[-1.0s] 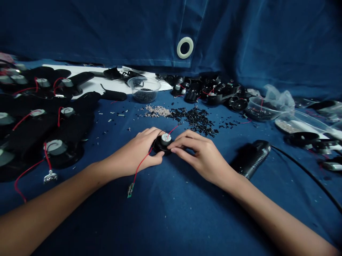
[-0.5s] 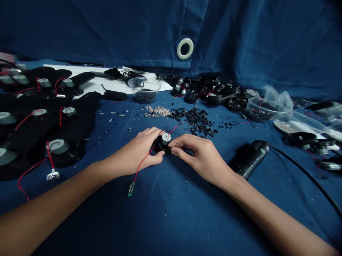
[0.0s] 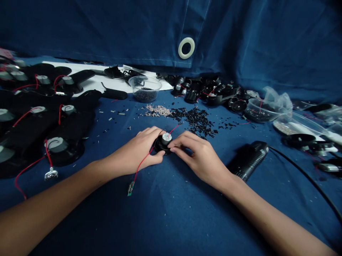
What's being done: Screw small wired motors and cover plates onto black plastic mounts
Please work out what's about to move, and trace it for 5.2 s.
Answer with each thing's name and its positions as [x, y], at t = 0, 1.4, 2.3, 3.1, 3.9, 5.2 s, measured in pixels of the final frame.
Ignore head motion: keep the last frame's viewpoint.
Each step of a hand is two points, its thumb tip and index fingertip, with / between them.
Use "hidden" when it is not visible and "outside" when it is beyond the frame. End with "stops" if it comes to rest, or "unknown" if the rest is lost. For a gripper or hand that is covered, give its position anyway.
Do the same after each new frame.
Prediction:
left hand: [163, 151]/[167, 143] [163, 152]/[166, 145] [163, 152]/[165, 145] [164, 152]/[166, 144] [164, 152]/[165, 144] [161, 137]/[157, 140]
right hand: [175, 149]/[171, 150] [175, 151]/[174, 153] [173, 151]/[174, 158] [174, 152]/[175, 158] [175, 152]/[173, 153] [166, 163]/[165, 133]

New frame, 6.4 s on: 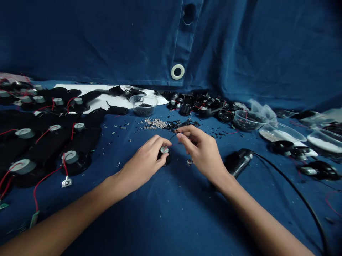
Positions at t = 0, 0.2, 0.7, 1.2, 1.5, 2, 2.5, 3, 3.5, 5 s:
black corded electric screwdriver: [238, 165] [238, 165] [238, 165] [238, 165] [238, 165] [238, 165] [233, 170] [254, 158] [210, 137] [207, 146]
left hand: [166, 152]/[173, 147] [165, 154]/[176, 147] [164, 145]/[162, 144] [163, 160]/[163, 151] [147, 148]/[155, 137] [132, 142]/[136, 142] [136, 137]/[136, 140] [161, 131]/[162, 131] [161, 135]/[160, 137] [175, 151]/[173, 151]
right hand: [180, 136]/[177, 134] [183, 134]/[179, 133] [182, 139]/[180, 139] [170, 162]/[169, 162] [169, 165]/[166, 161] [191, 153]/[192, 155] [227, 155]/[246, 153] [253, 144]/[252, 149] [216, 128]/[212, 136] [210, 136]/[206, 143]

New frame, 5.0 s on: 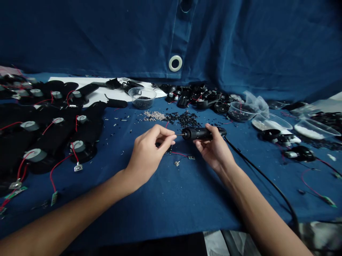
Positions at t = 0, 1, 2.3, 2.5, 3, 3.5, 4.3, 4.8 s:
black corded electric screwdriver: [203, 134] [226, 143] [225, 144] [225, 144] [225, 146] [229, 137] [228, 102] [219, 106]
left hand: [175, 137]/[173, 137] [159, 148]/[164, 150] [161, 149]/[163, 149] [161, 149]/[163, 149] [158, 149]/[164, 149] [159, 150]/[164, 152] [162, 155]/[167, 157] [163, 155]/[167, 156]
right hand: [206, 124]/[203, 131] [231, 133]/[244, 136] [170, 149]/[166, 149] [170, 150]/[167, 147] [215, 134]/[246, 136] [232, 128]/[232, 130] [232, 91]/[229, 97] [225, 105]/[206, 106]

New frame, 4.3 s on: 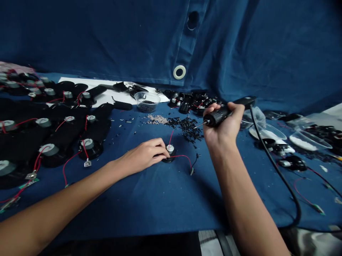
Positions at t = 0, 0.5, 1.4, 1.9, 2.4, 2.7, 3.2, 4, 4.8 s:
black corded electric screwdriver: [227, 112] [220, 115] [212, 111] [207, 108] [194, 109] [197, 110] [192, 112] [194, 114] [193, 115]
right hand: [231, 103]/[229, 107] [225, 115]/[208, 114] [205, 122]/[195, 120] [192, 126]/[189, 123] [173, 126]/[178, 120] [173, 128]/[180, 119] [175, 124]/[175, 120] [183, 122]/[180, 124] [185, 121]/[181, 125]

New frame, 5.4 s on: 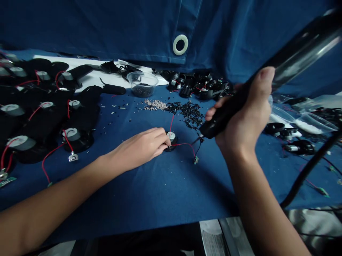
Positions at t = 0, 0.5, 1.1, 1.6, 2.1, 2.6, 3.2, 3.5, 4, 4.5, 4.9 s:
small wired motor on round black mount: [171, 140] [171, 140] [171, 140] [171, 135] [170, 138] [172, 143] [171, 142] [171, 142] [171, 141] [171, 140] [162, 137]
black corded electric screwdriver: [267, 77] [236, 124] [225, 141] [229, 138] stops
oblong black plastic cover plate: [113, 90] [113, 90] [113, 90] [116, 90] [112, 70] [139, 147] [155, 144] [156, 142] [155, 142] [159, 147] [181, 148]
left hand: [165, 146]/[169, 146] [165, 146]/[166, 143] [170, 150]/[167, 145] [120, 95]/[125, 84] [123, 77]/[120, 65] [131, 164]/[126, 153] [155, 157]/[161, 147] [156, 155]/[164, 146] [158, 153]/[165, 145] [171, 143]/[179, 142] [173, 138]/[159, 136]

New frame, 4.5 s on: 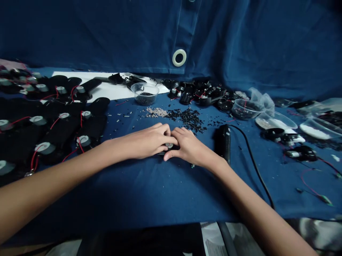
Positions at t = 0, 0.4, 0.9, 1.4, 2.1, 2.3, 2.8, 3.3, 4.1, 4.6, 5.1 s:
small wired motor on round black mount: [169, 146] [160, 144] [156, 156] [160, 151] stops
black corded electric screwdriver: [224, 145] [224, 145] [225, 148] [241, 107] [219, 114] [216, 115] [217, 114] [214, 118] [202, 122] [215, 123] [221, 118]
oblong black plastic cover plate: [158, 152] [177, 153] [173, 157] [175, 151] stops
left hand: [168, 149]/[176, 148] [169, 145]/[157, 143] [167, 160]/[155, 141] [167, 164]/[166, 143] [144, 100]/[145, 99] [143, 101]/[143, 100] [146, 95]/[146, 95] [166, 99]/[164, 103] [170, 125]/[164, 133] [170, 162]/[171, 140] [170, 164]/[170, 143]
right hand: [163, 158]/[168, 141] [209, 132]/[220, 121] [217, 143]/[225, 144] [245, 94]/[236, 102] [222, 106]/[216, 113] [218, 107]/[213, 114] [219, 107]/[210, 114] [219, 109]/[209, 114] [204, 113]/[196, 119] [218, 111]/[216, 117] [211, 114]/[213, 114]

